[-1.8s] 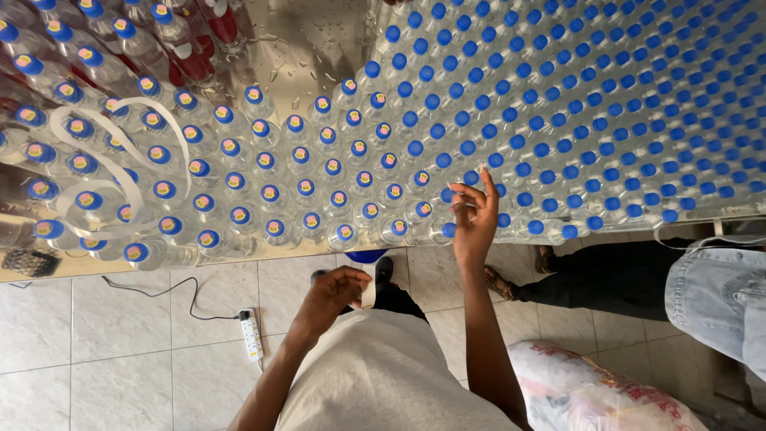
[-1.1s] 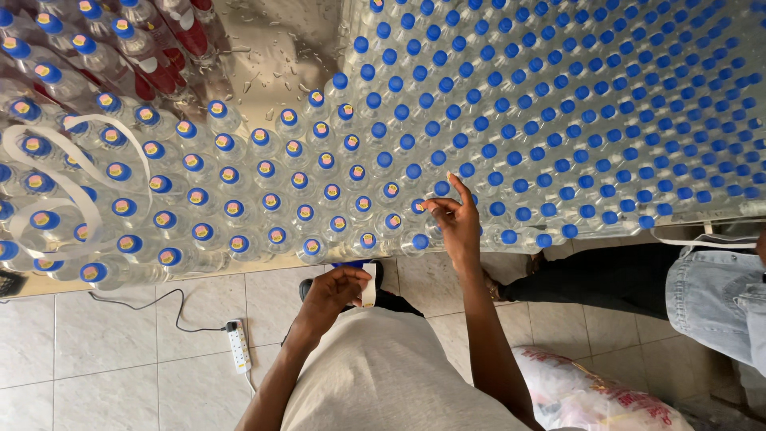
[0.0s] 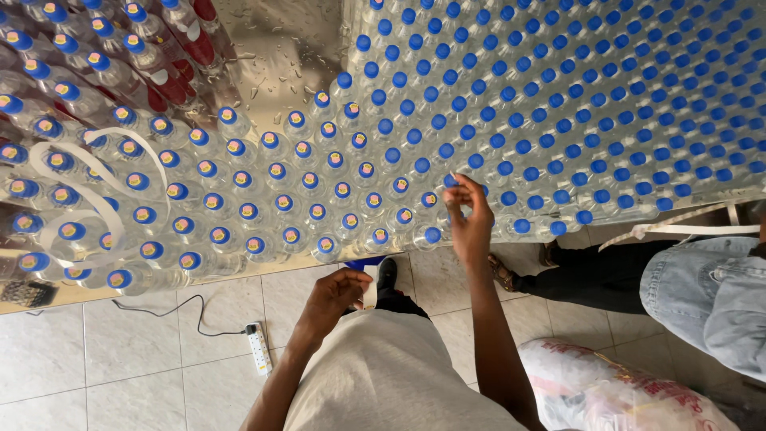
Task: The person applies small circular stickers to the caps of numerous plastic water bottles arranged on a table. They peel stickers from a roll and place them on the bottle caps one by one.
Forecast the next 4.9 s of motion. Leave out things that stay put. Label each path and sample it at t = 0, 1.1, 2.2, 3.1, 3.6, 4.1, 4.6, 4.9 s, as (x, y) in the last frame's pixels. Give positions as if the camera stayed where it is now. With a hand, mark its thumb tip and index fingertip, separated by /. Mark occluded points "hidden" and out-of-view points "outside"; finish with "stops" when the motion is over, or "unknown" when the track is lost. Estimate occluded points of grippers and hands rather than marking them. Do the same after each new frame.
white sticker strip: (370, 285) (373, 294) (419, 259) (465, 241) (454, 240) (444, 233) (449, 245) (450, 240)
small round sticker: (455, 177) (435, 234) stops
left hand: (361, 289)/(368, 278) (365, 296)/(374, 286) (405, 259)/(413, 243) (454, 235)/(456, 226) (449, 242)/(447, 217) (449, 244)/(448, 231) (452, 241)/(444, 239) (449, 237)/(450, 232)
right hand: (448, 195)/(454, 178) (434, 236)/(437, 230) (424, 284)/(420, 272) (479, 241)/(477, 238) (463, 247)/(466, 237) (460, 250)/(465, 227) (477, 252)/(481, 227) (468, 258)/(480, 220)

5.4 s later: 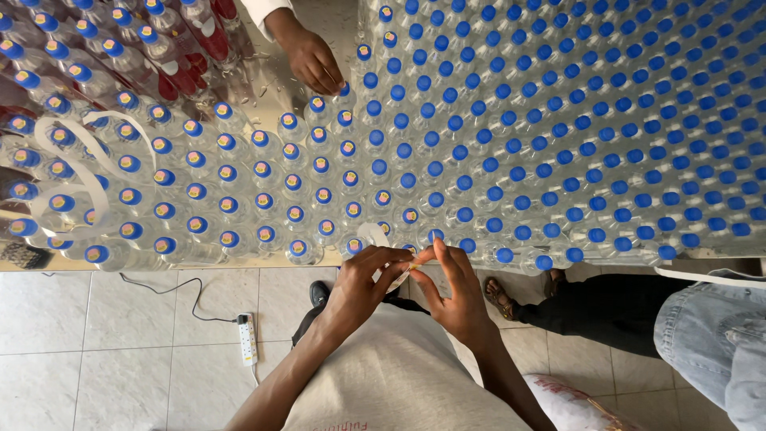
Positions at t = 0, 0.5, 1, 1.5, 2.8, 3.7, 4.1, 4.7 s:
white sticker strip: (395, 261) (395, 262) (402, 260) (398, 266) (388, 282) (347, 346) (335, 349) (309, 349)
small round sticker: hidden hidden hidden hidden (416, 173) (410, 161) (405, 157) (380, 167)
small round sticker: hidden hidden hidden hidden (431, 146) hidden hidden (394, 138)
left hand: (407, 264)/(414, 258) (405, 257)/(402, 259) (399, 257)/(409, 244) (408, 261)/(412, 257) (385, 296)/(394, 296) (338, 333)/(359, 332) (326, 333)/(348, 331) (299, 331)/(323, 330)
right hand: (415, 274)/(438, 236) (415, 271)/(436, 244) (415, 279)/(450, 241) (415, 273)/(451, 235) (419, 183)/(440, 137) (404, 178)/(415, 141) (409, 167)/(422, 132) (385, 165)/(399, 124)

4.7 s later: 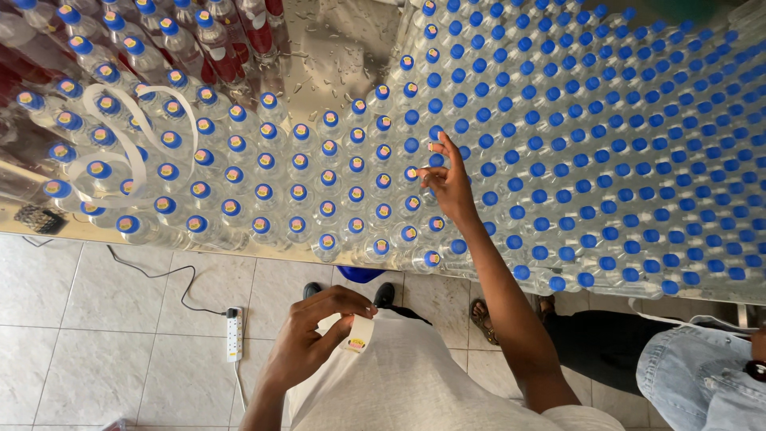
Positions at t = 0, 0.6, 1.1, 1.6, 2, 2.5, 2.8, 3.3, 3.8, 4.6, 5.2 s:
white sticker strip: (359, 334) (352, 330) (349, 326) (347, 326) (346, 323) (344, 319) (344, 319) (346, 315) (347, 312) (354, 308) (360, 306)
small round sticker: (432, 146) (423, 144) (416, 143) stops
small round sticker: hidden hidden (437, 120) (431, 114) (426, 113) (421, 114) (416, 112) stops
left hand: (353, 315)/(371, 317) (347, 310)/(364, 315) (344, 308)/(361, 313) (342, 308)/(358, 312) (341, 305)/(358, 309) (338, 302)/(355, 305) (340, 303)/(356, 306) (341, 299)/(356, 302) (341, 295)/(358, 299) (347, 291)/(362, 292) (353, 289)/(369, 293)
right hand: (422, 171)/(441, 134) (409, 171)/(425, 133) (426, 149)/(437, 120) (423, 144)/(432, 113) (419, 140)/(426, 111) (417, 129)/(421, 112) (423, 114)/(416, 109) (419, 113)/(413, 112) (420, 111)/(414, 107) (413, 110)/(413, 111) (410, 113)/(411, 95)

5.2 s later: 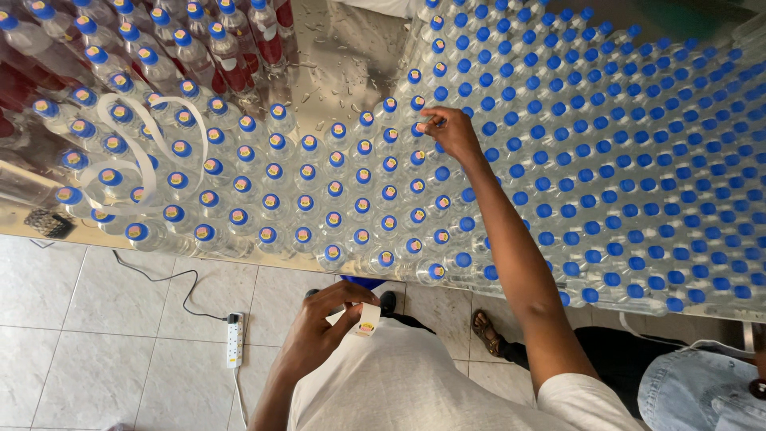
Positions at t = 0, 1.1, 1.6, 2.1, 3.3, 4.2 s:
white sticker strip: (367, 320) (454, 265) (472, 298) (417, 298) (418, 281) (476, 278)
left hand: (362, 302)/(376, 306) (454, 270)/(453, 246) (476, 290)/(476, 280) (416, 281)/(416, 276) (422, 274)/(419, 272) (477, 272)/(477, 274)
right hand: (418, 126)/(419, 108) (460, 277)/(457, 247) (472, 298)/(464, 262) (424, 295)/(421, 269) (425, 283)/(421, 270) (480, 277)/(482, 276)

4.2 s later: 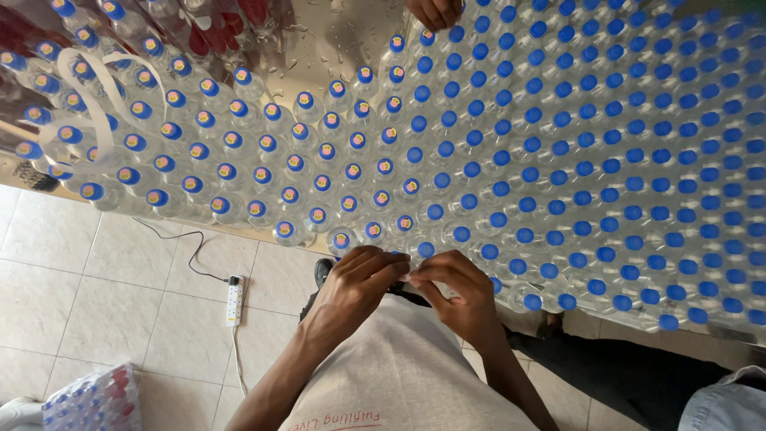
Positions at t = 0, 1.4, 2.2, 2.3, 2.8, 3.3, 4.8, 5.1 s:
small round sticker: hidden hidden hidden hidden (453, 262) (442, 256) (471, 256) (458, 260)
right hand: (410, 275)/(410, 274) (409, 295)/(428, 265) (420, 289)/(428, 273) (426, 291)/(441, 267) (419, 299)/(452, 264) (412, 288)/(440, 259) (431, 295)/(473, 259) (425, 293)/(463, 265)

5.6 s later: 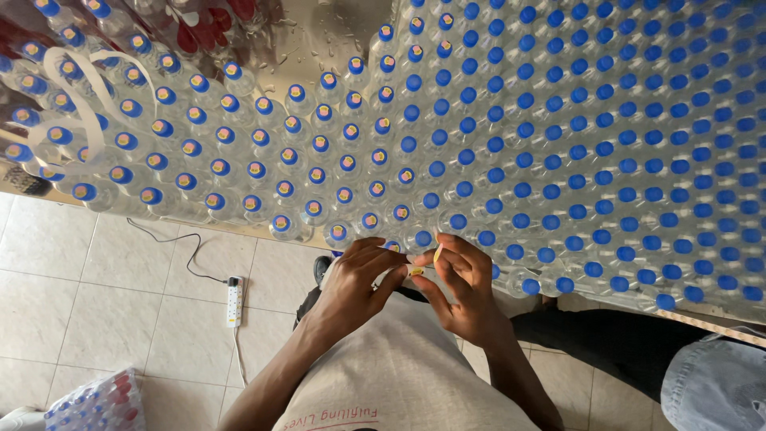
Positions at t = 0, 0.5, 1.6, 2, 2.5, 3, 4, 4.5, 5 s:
white sticker strip: (410, 272) (410, 275) (379, 301) (380, 299) (383, 296) (387, 293) (360, 254) stops
small round sticker: hidden hidden (428, 223) (424, 240) (426, 238) stops
small round sticker: (438, 254) (434, 243) (431, 208) (426, 226) (425, 225) (428, 225) (431, 220) (430, 200) (434, 207)
left hand: (410, 268)/(409, 266) (411, 274)/(406, 275) (372, 294)/(372, 297) (375, 294)/(375, 295) (379, 293)/(377, 295) (381, 288)/(382, 289) (407, 276)/(425, 243) (405, 274)/(424, 240) (397, 266)/(424, 236)
right hand: (417, 281)/(437, 257) (419, 281)/(436, 248) (435, 221)/(457, 178) (431, 242)/(446, 196) (431, 239)/(445, 198) (431, 240)/(450, 199) (431, 235)/(449, 195) (436, 231)/(434, 202) (448, 211)/(466, 176)

